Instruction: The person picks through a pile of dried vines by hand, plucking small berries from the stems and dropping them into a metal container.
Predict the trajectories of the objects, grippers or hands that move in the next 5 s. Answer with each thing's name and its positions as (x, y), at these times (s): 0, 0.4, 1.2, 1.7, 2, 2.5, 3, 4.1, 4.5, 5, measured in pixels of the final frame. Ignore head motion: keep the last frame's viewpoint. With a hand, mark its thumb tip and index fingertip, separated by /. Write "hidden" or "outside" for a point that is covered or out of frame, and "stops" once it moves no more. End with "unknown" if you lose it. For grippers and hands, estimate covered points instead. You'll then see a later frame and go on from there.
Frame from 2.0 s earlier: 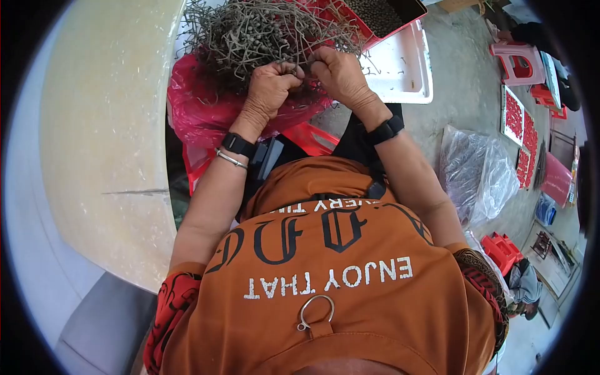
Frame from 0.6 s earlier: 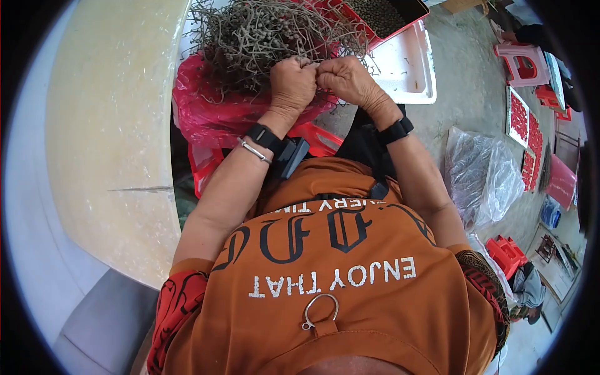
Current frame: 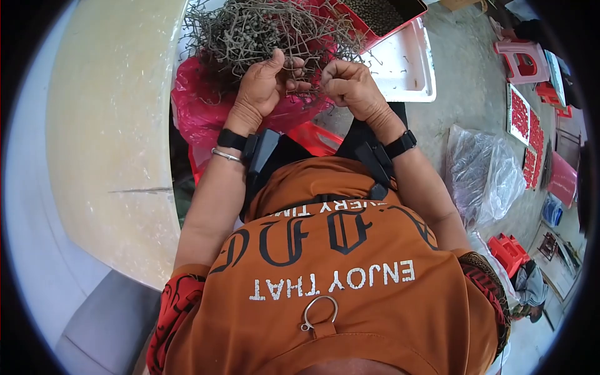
left hand: (280, 51)/(298, 63) (293, 70)/(299, 65) (305, 64)/(307, 67) (305, 58)/(308, 70) (312, 62)/(292, 72) (292, 66)/(287, 76) (277, 72)/(274, 67) (292, 73)/(289, 83) (289, 82)/(278, 87) (276, 76)/(281, 81)
right hand: (328, 87)/(325, 81) (322, 80)/(318, 76) (315, 68)/(316, 68) (306, 77)/(306, 88) (309, 86)/(316, 93) outside outside/(411, 1) (296, 79)/(299, 73) (295, 83)/(303, 85) (317, 65)/(315, 67)

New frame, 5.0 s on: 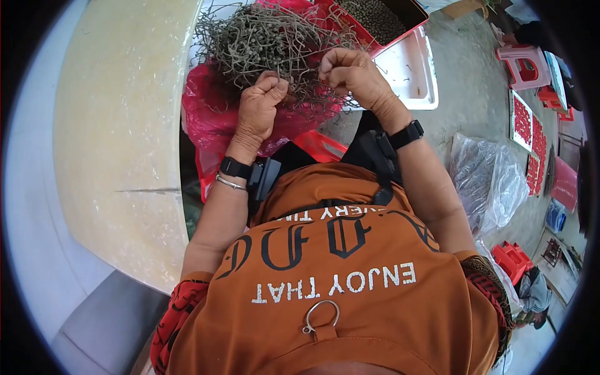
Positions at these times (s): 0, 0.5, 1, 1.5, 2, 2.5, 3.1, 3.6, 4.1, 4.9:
left hand: (285, 84)/(289, 89) (292, 88)/(294, 91) (288, 90)/(281, 94) (273, 88)/(272, 90) (279, 80)/(281, 82) (277, 80)/(282, 80) (283, 86)/(285, 82) (293, 84)/(285, 86) (276, 79)/(274, 87) (316, 87)/(305, 64)
right hand: (324, 74)/(322, 76) (299, 95)/(295, 84) (308, 101)/(317, 101) (297, 66)/(286, 65) (301, 72)/(298, 68) (309, 74)/(307, 63) (299, 77)/(300, 73) (309, 61)/(312, 63) (344, 35)/(340, 40) (334, 92)/(331, 92)

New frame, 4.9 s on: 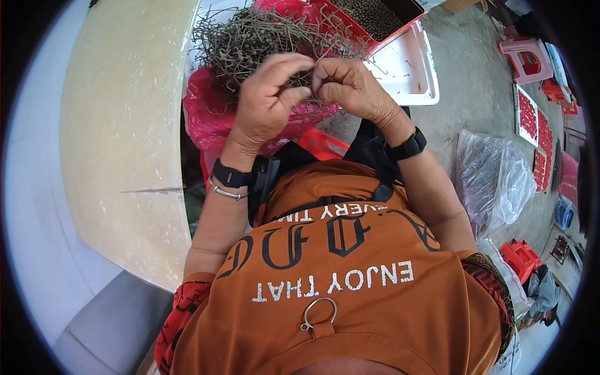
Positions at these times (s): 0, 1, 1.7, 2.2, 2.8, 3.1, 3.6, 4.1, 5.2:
left hand: (306, 85)/(294, 63) (262, 77)/(252, 77) (268, 83)/(262, 71) (279, 90)/(279, 79) (284, 88)/(286, 83) (266, 76)/(262, 73) (273, 84)/(265, 82) (286, 83)/(286, 71) (274, 62)/(278, 65)
right hand: (324, 89)/(321, 89) (327, 67)/(326, 69) (292, 69)/(289, 56) (292, 73)/(294, 69) (295, 90)/(300, 91) (316, 52)/(310, 55) (286, 75)/(286, 66) (289, 81)/(295, 76) (312, 92)/(321, 101)

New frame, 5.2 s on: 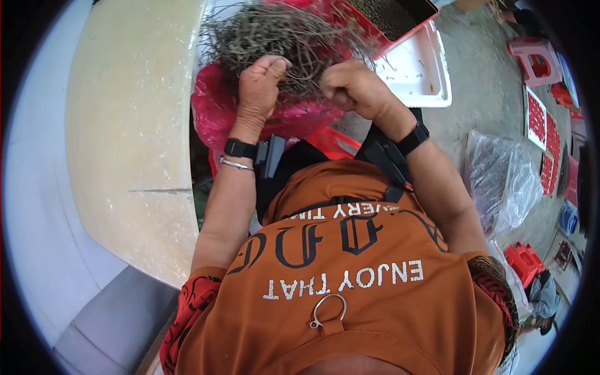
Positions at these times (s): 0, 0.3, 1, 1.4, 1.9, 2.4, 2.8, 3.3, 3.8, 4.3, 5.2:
left hand: (283, 61)/(288, 64) (278, 69)/(285, 70) (291, 89)/(292, 94) (292, 87)/(296, 87) (288, 76)/(296, 76) (290, 79)/(294, 75) (298, 90)/(299, 84) (281, 78)/(284, 79) (281, 87)/(285, 82) (293, 99)/(295, 99) (310, 123)/(307, 136)
right hand: (323, 94)/(332, 103) (316, 69)/(316, 70) (290, 91)/(302, 86) (308, 78)/(309, 79) (294, 88)/(300, 75) (297, 83)/(303, 83) (304, 83)/(308, 91) (317, 82)/(323, 94) (309, 79)/(314, 84) (296, 96)/(303, 86) (318, 133)/(318, 120)

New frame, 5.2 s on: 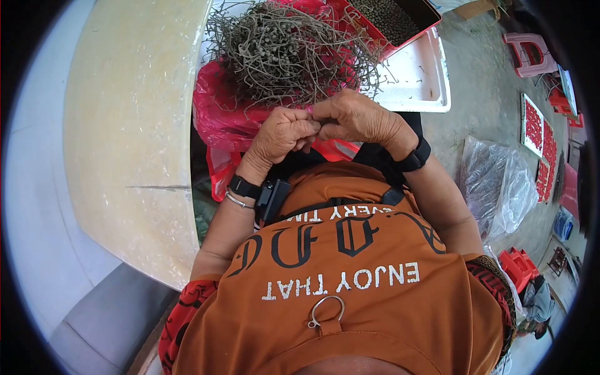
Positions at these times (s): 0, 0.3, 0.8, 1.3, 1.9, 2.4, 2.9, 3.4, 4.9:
tangled bunch of dried vines: (285, 53) (285, 52) (272, 52) (269, 52) (276, 42) (277, 40) (275, 45) (277, 44) (283, 43)
left hand: (317, 124)/(314, 136) (317, 123)/(314, 136) (317, 106)/(313, 121) (287, 127)/(284, 124) (303, 89)/(302, 92) (286, 69)/(296, 69) (283, 73)/(288, 81) (281, 75)/(285, 86) (291, 85)/(287, 95)
right hand: (325, 134)/(326, 121) (323, 136)/(327, 124) (322, 119)/(327, 113) (317, 70)/(316, 75) (302, 74)/(311, 72) (299, 87)/(301, 84) (318, 62)/(314, 67) (320, 70)/(311, 63) (307, 56)/(300, 54)

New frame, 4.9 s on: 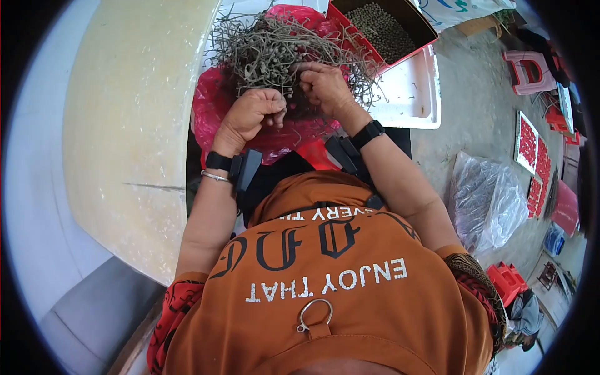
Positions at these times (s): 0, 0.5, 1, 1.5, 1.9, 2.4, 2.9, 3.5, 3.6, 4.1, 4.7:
tangled bunch of dried vines: (279, 58) (278, 57) (280, 58) (282, 54) (283, 55) (281, 55) (284, 52) (285, 49) (285, 47) (281, 51) (283, 56)
left hand: (283, 100)/(279, 109) (282, 104)/(277, 114) (284, 101)/(282, 108) (291, 83)/(295, 92) (288, 71)/(288, 83) (282, 73)/(280, 93) (321, 105)/(310, 117) (321, 82)/(306, 102) (325, 81)/(308, 104) (311, 73)/(313, 100) (335, 112)/(331, 120)
right hand: (301, 72)/(295, 70) (299, 82)/(295, 83) (287, 92)/(293, 100) (292, 98)/(298, 105) (303, 106)/(307, 111) (319, 93)/(320, 96) (316, 112)/(318, 106) (334, 83)/(331, 85) (337, 84)/(330, 84) (317, 85)/(310, 80) (334, 118)/(336, 108)

